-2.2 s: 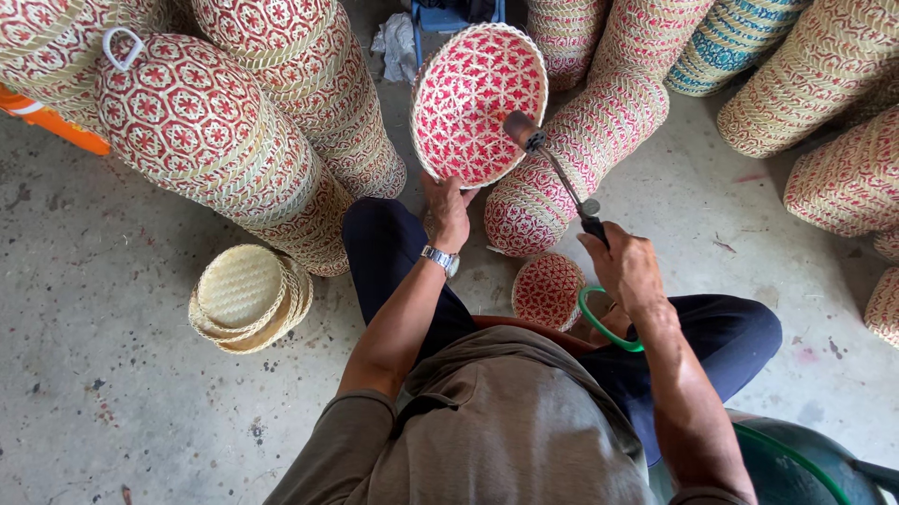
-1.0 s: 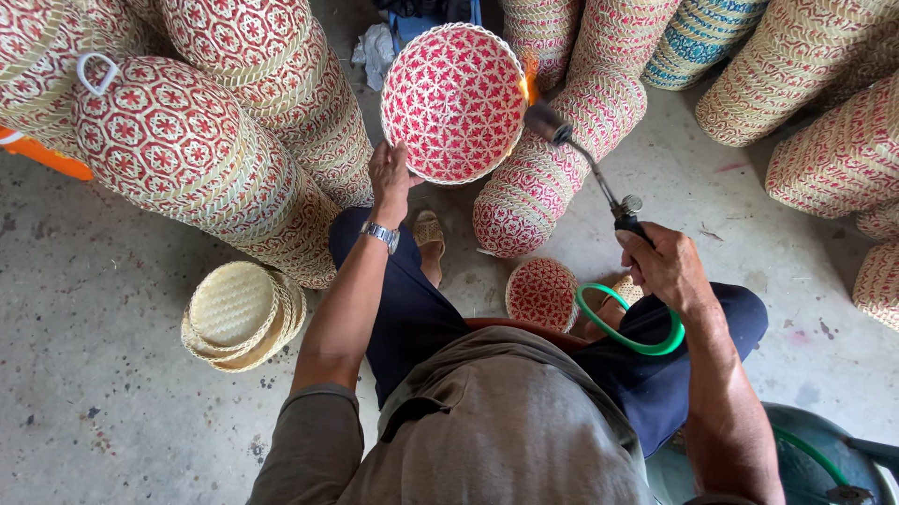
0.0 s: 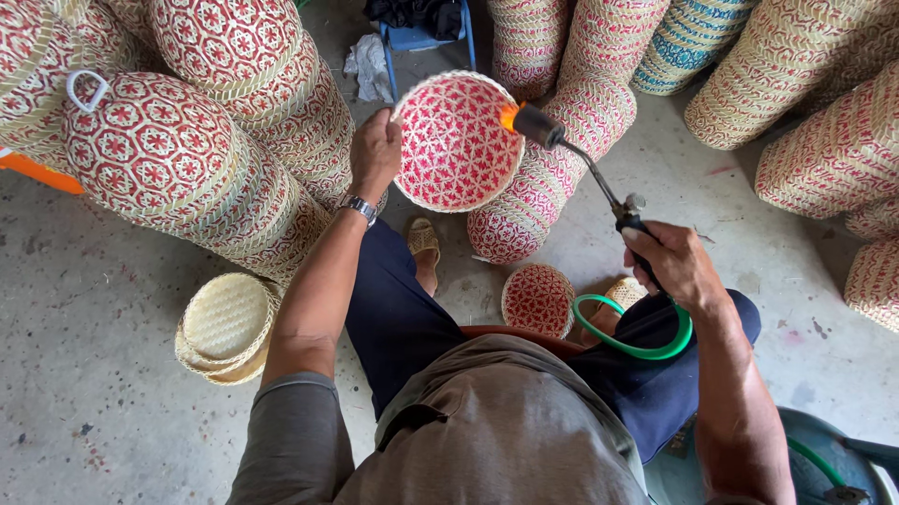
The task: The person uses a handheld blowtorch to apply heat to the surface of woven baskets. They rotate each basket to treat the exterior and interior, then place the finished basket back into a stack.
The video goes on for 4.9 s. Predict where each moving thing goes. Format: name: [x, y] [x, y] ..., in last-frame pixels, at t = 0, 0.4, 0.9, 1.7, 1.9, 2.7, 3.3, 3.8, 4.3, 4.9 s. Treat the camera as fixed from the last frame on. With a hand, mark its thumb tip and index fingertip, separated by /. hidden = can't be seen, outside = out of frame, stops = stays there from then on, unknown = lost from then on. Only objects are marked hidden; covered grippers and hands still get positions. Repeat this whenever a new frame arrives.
blowtorch with green hose: [605, 189] [575, 207] [619, 172] [619, 146] [569, 191] [588, 207] [554, 207] [635, 122] [617, 103] [619, 121]
red patterned woven dome basket: [455, 142] [488, 144] [493, 147] [500, 168] [494, 147] [459, 152] [427, 138] [402, 110] [423, 144] [423, 144]
red patterned woven dome basket: [538, 302] [538, 302] [538, 302] [538, 302] [538, 302] [538, 302] [538, 302] [538, 302] [538, 302] [525, 270]
left hand: [395, 119]/[397, 126] [429, 135]/[421, 149] [441, 177]/[436, 147] [476, 238]/[487, 226] [464, 222]/[463, 217] [431, 176]/[432, 176] [383, 160]/[394, 147] [358, 140]/[367, 127] [451, 231]/[449, 237] [504, 272]/[490, 266]
right hand: [626, 230]/[631, 260] [590, 244]/[605, 251] [618, 225]/[622, 244] [612, 195]/[614, 205] [599, 236]/[610, 231] [621, 250]/[625, 263] [589, 247]/[589, 248] [641, 173]/[636, 195] [621, 143]/[616, 161] [618, 145]/[618, 158]

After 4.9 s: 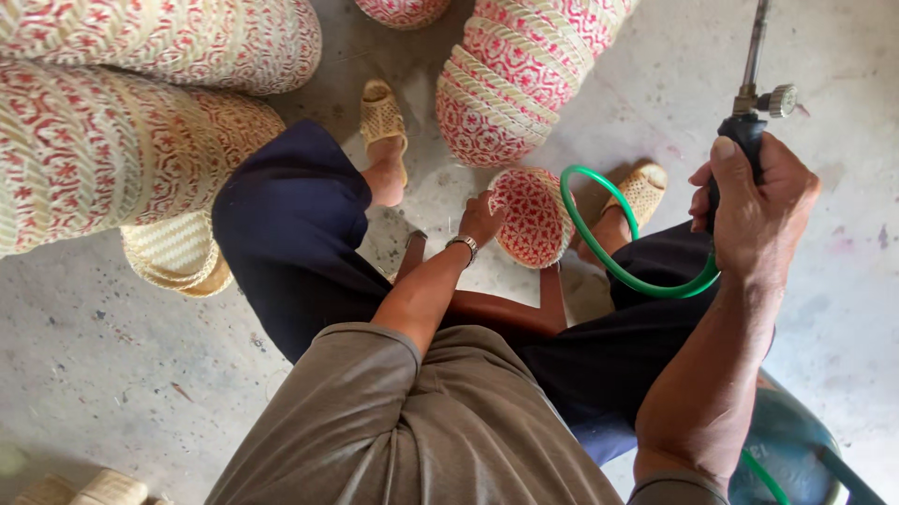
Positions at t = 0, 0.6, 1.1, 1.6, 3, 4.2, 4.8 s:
blowtorch with green hose: [750, 77] [789, 99] [805, 154] [757, 308] [487, 458] [536, 444] [483, 478]
red patterned woven dome basket: [531, 217] [509, 234] [484, 279] [411, 353] [63, 251] outside [96, 357]
left hand: [505, 210]/[490, 196] [538, 215]/[528, 224] [490, 265]/[490, 263] [404, 332]/[413, 304] [22, 161]/[58, 124] outside [126, 213]/[179, 197]
right hand: [724, 137]/[712, 163] [748, 180]/[729, 204] [740, 243]/[722, 261] [686, 375]/[671, 376] outside outside outside

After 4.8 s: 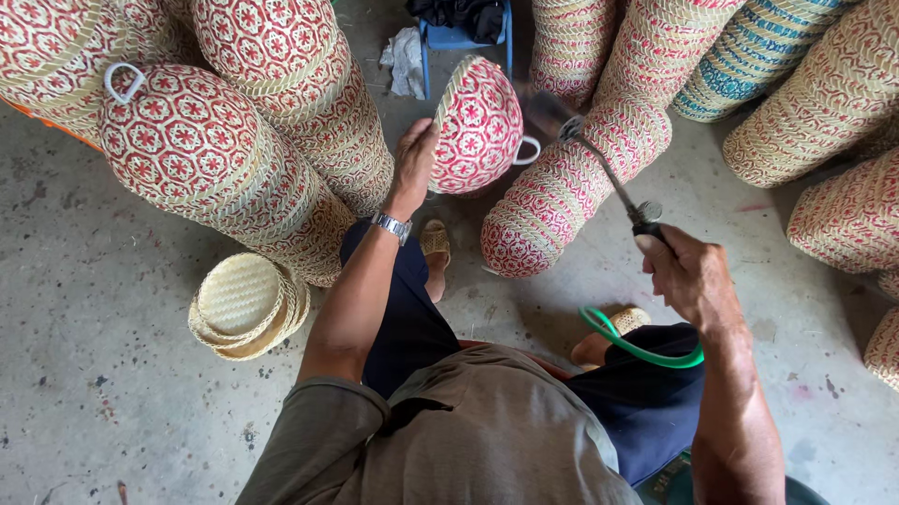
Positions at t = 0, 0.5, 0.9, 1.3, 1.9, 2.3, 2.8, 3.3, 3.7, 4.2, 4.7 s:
blowtorch with green hose: [620, 189] [593, 234] [630, 204] [635, 209] [608, 232] [654, 189] [629, 153] [635, 131] [604, 129] [661, 139] [622, 169]
red patterned woven dome basket: [473, 125] [460, 120] [465, 113] [469, 117] [461, 114] [471, 105] [451, 86] [473, 95] [505, 121] [549, 203] [568, 260]
left hand: [432, 125]/[443, 131] [399, 131]/[410, 118] [401, 122]/[411, 115] [410, 123]/[421, 117] [395, 124]/[408, 112] [400, 114]/[413, 102] [466, 151]/[468, 134] [472, 191]/[482, 173] [507, 214]/[516, 195] [570, 259]/[559, 204] [503, 237]/[491, 243]
right hand: [641, 242]/[643, 258] [625, 273]/[628, 295] [657, 254]/[653, 281] [662, 251]/[658, 281] [636, 271]/[636, 297] [682, 236]/[675, 263] [660, 203]/[666, 227] [658, 181]/[657, 196] [601, 181]/[614, 194] [623, 208]/[641, 214] [629, 228]/[640, 227]

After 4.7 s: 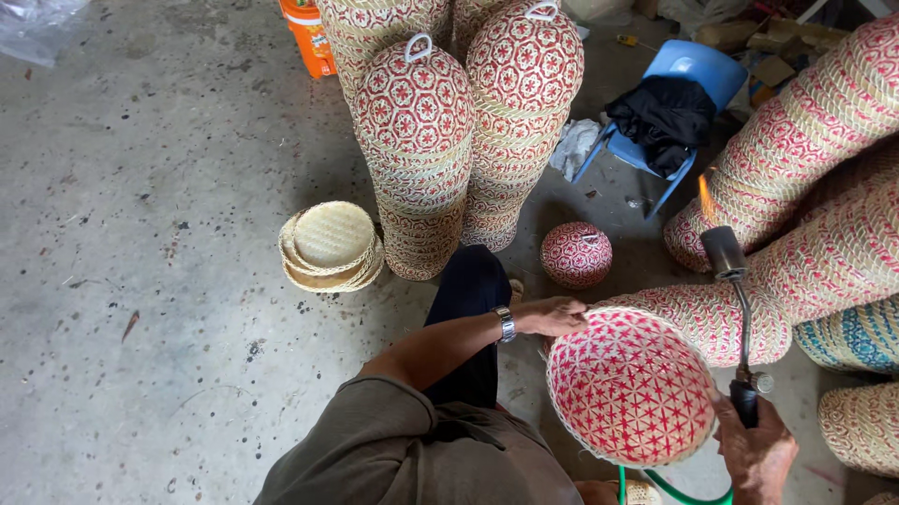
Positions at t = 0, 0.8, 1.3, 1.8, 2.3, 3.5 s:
blowtorch with green hose: [744, 344] [660, 343] [693, 334] [729, 337] [709, 313] [711, 356]
red patterned woven dome basket: [631, 386] [613, 196] [604, 179] [610, 188] [638, 215] [635, 209]
left hand: [585, 328]/[568, 325] [555, 229]/[551, 206] [552, 224]/[547, 208] [553, 220]/[557, 210] [577, 242]/[576, 234] [569, 232]/[573, 213]
right hand: [720, 398]/[729, 404] [659, 392]/[666, 388] [682, 382]/[685, 393] [719, 388]/[715, 394] [699, 356]/[717, 376] [703, 410]/[696, 428]

